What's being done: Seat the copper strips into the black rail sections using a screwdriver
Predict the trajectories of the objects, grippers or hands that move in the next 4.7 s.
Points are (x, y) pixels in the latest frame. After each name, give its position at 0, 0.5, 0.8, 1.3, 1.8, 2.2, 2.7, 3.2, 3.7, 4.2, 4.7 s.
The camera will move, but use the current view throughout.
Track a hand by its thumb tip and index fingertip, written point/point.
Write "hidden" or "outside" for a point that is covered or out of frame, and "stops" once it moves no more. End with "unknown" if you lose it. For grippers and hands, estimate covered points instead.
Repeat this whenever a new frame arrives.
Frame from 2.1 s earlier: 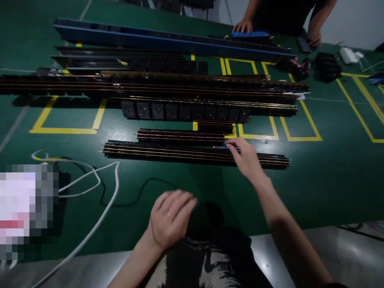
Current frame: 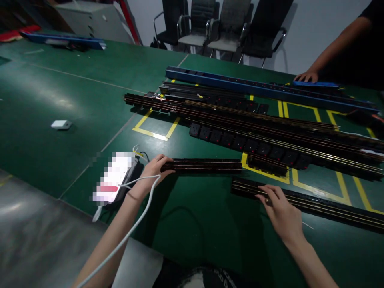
short black rail with copper strips: (201, 166) (220, 189) (245, 205) (251, 199) (262, 189) (264, 191) (259, 187) (259, 189) (249, 185) (248, 187) (240, 187)
long black rail with brass-coloured strips: (313, 206) (334, 203) (336, 206) stops
clear-handled screwdriver: hidden (300, 188) (284, 197) (245, 189) (242, 166) (244, 163) (249, 161) (256, 168) (269, 174) (271, 196) (292, 205)
left hand: (174, 168)/(173, 161) (186, 190)/(188, 179) (214, 198)/(210, 184) (216, 193)/(213, 182) (229, 180)/(221, 170) (228, 183)/(221, 169) (226, 182)/(221, 169) (227, 182)/(222, 167) (228, 183)/(225, 170) (230, 188)/(226, 175) (225, 189)/(222, 175)
right hand: (259, 194)/(260, 185) (282, 176)/(279, 173) (306, 181)/(275, 183) (234, 182)/(232, 186) (232, 162)/(231, 167) (234, 157)/(234, 165) (234, 156)/(234, 164) (239, 165)/(244, 170) (254, 175)/(258, 178) (261, 194)/(258, 188) (283, 197)/(278, 203)

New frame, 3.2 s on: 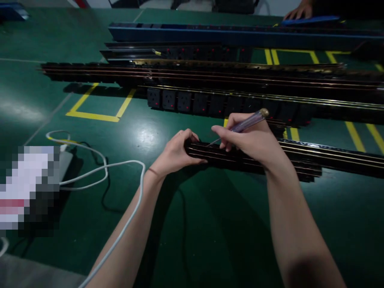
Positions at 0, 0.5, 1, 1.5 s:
short black rail with copper strips: (252, 162) (242, 161) (242, 166) (232, 167)
clear-handled screwdriver: (240, 127) (263, 133) (271, 169) (306, 175)
left hand: (205, 160)/(197, 142) (206, 162)/(202, 146) (209, 168)/(205, 152) (204, 171)/(201, 153)
right hand: (212, 126)/(223, 137) (237, 138)/(246, 144) (252, 167)/(248, 160) (289, 164)/(280, 176)

